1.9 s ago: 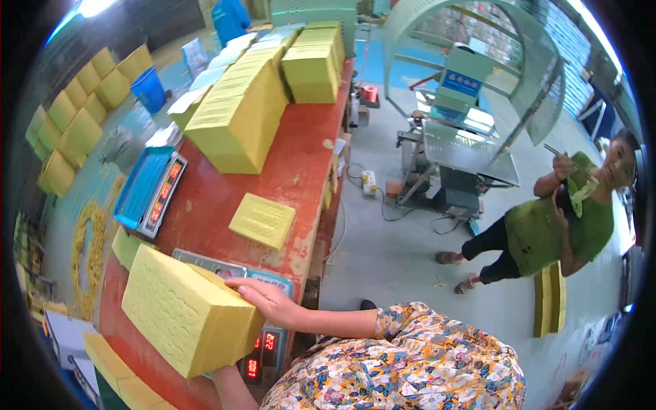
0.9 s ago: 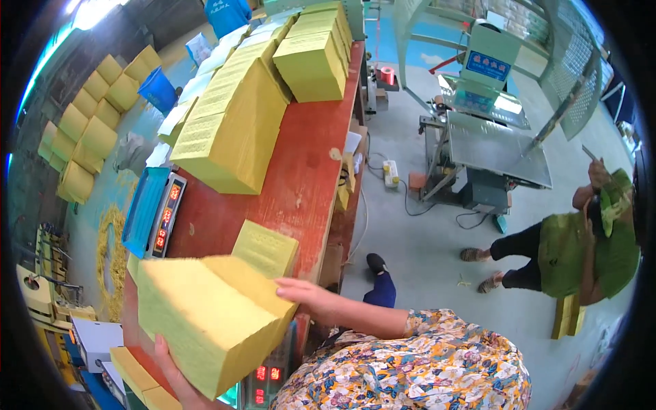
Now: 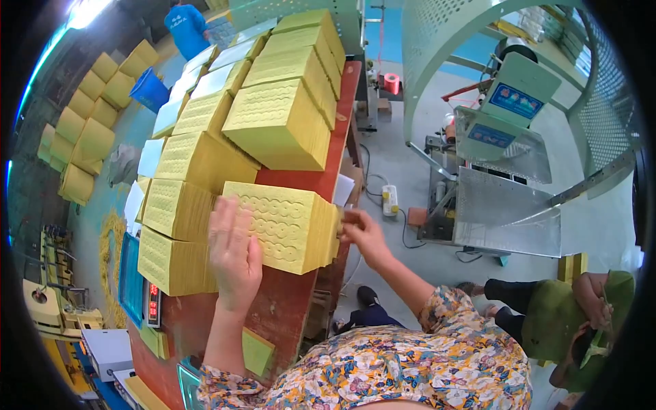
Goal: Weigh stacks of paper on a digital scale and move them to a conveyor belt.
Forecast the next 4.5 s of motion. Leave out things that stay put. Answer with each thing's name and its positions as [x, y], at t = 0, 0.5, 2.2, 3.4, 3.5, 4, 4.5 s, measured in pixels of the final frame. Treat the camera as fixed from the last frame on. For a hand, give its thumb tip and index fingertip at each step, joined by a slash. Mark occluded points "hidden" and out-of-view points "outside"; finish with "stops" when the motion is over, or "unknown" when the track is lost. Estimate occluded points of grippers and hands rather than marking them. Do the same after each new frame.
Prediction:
tall yellow paper stack: [282, 225] [269, 192] [270, 170] stops
left hand: [248, 243]/[226, 208] [275, 230]/[265, 196] [359, 377]/[365, 381] outside outside outside outside
right hand: [340, 227]/[340, 218] [309, 244]/[317, 238] [342, 401]/[340, 397] outside outside outside outside

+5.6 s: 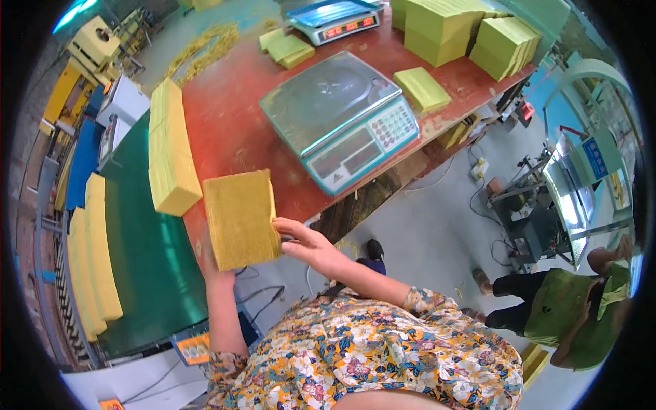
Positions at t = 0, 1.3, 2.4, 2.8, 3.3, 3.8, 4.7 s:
yellow paper stack: [242, 219] [310, 75] [337, 89] stops
yellow paper stack: [175, 184] [175, 184] [264, 217] [259, 231] [265, 244] [269, 78] [308, 44]
left hand: [218, 222]/[221, 209] [151, 187]/[140, 195] [240, 257]/[259, 256] [232, 257]/[254, 239] [255, 259]/[261, 249] [247, 101]/[236, 77] [284, 23]/[292, 31]
right hand: [284, 246]/[274, 226] [338, 90]/[325, 69] [273, 206]/[277, 194] [272, 221]/[282, 207] [284, 239]/[285, 215] [322, 51]/[316, 55] [341, 32]/[333, 48]

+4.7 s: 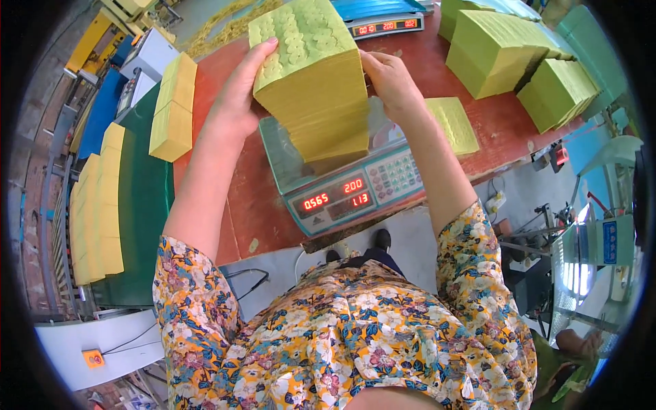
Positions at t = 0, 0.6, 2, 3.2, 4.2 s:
yellow paper stack: [308, 64] [308, 67] [298, 75] stops
left hand: [272, 42]/[289, 46] [259, 78]/[276, 73] [225, 168]/[238, 134] [241, 207]/[253, 202] [216, 132]/[227, 121]
right hand: [354, 51]/[344, 67] [383, 51]/[366, 51] [393, 209]/[383, 196] [362, 237]/[355, 231] [412, 169]/[402, 166]

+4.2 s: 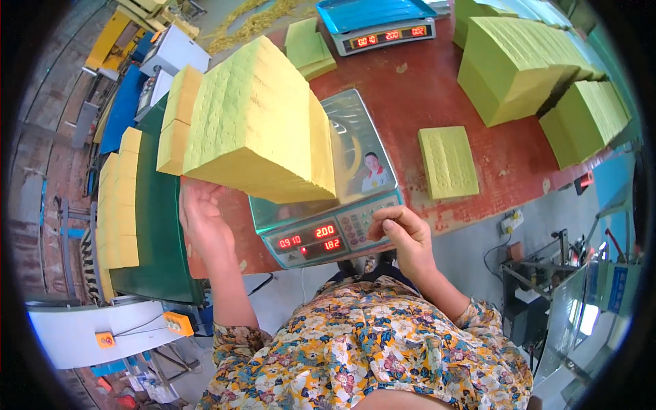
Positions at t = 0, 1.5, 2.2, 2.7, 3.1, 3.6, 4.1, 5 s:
yellow paper stack: [313, 154] [313, 154] [339, 189] [497, 198] [535, 190] [548, 175] [543, 135] [543, 135]
yellow paper stack: [251, 123] [295, 123] [303, 146] [510, 152] [547, 147] [560, 129] [568, 122] [568, 122]
left hand: [188, 186]/[200, 171] [218, 130]/[235, 103] [256, 134]/[264, 84] [515, 152]/[515, 102] [560, 148]/[563, 114] [569, 189]/[589, 159] [585, 167]/[597, 143] [181, 235]/[178, 226]
right hand: [385, 224]/[375, 219] [392, 217]/[400, 193] [382, 196]/[360, 195] [525, 206]/[509, 197] [551, 199]/[541, 193] [529, 195]/[533, 198] [548, 184]/[549, 182] [214, 234]/[202, 223]

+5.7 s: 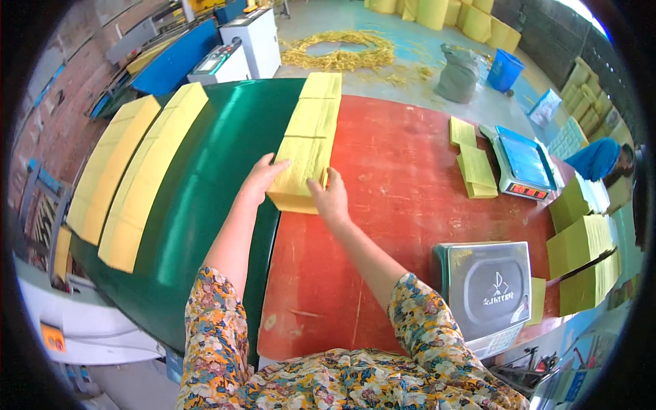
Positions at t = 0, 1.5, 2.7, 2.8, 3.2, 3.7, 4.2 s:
yellow paper stack: [300, 174] [362, 371] [506, 280] [505, 279] [506, 288] stops
yellow paper stack: [314, 121] [314, 121] [314, 121] [314, 121] [314, 121] [322, 134] [333, 318]
left hand: [289, 162]/[279, 158] [340, 367]/[340, 346] [490, 334]/[509, 314] [490, 336]/[508, 314] [353, 166]/[349, 156] [318, 127]/[321, 127] [335, 301]/[358, 273]
right hand: [309, 183]/[329, 171] [395, 392]/[379, 386] [519, 296]/[531, 280] [520, 296]/[532, 281] [384, 181]/[385, 161] [336, 155]/[340, 135] [352, 312]/[364, 294]

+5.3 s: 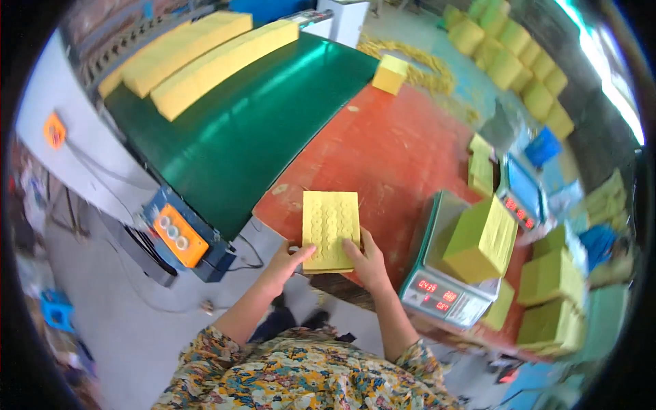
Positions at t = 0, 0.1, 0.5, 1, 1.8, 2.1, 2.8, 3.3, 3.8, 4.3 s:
yellow paper stack: [330, 232] [330, 230] [333, 234] [321, 233] [386, 257] [527, 216] [516, 220] [500, 209] [503, 195] [502, 212]
left hand: [313, 245]/[305, 242] [318, 249]/[312, 244] [333, 265]/[328, 247] [312, 251]/[310, 233] [336, 266]/[347, 234] [518, 185]/[508, 184] [519, 198]/[504, 193] [487, 179]/[482, 180] [475, 187]/[479, 190] [445, 243]/[446, 232]
right hand: [346, 242]/[355, 228] [351, 243]/[358, 229] [363, 248]/[361, 237] [349, 251]/[352, 246] [407, 282]/[402, 263] [532, 238]/[521, 228] [514, 238]/[506, 231] [517, 246]/[509, 234] [521, 216]/[505, 202] [486, 310]/[482, 296]

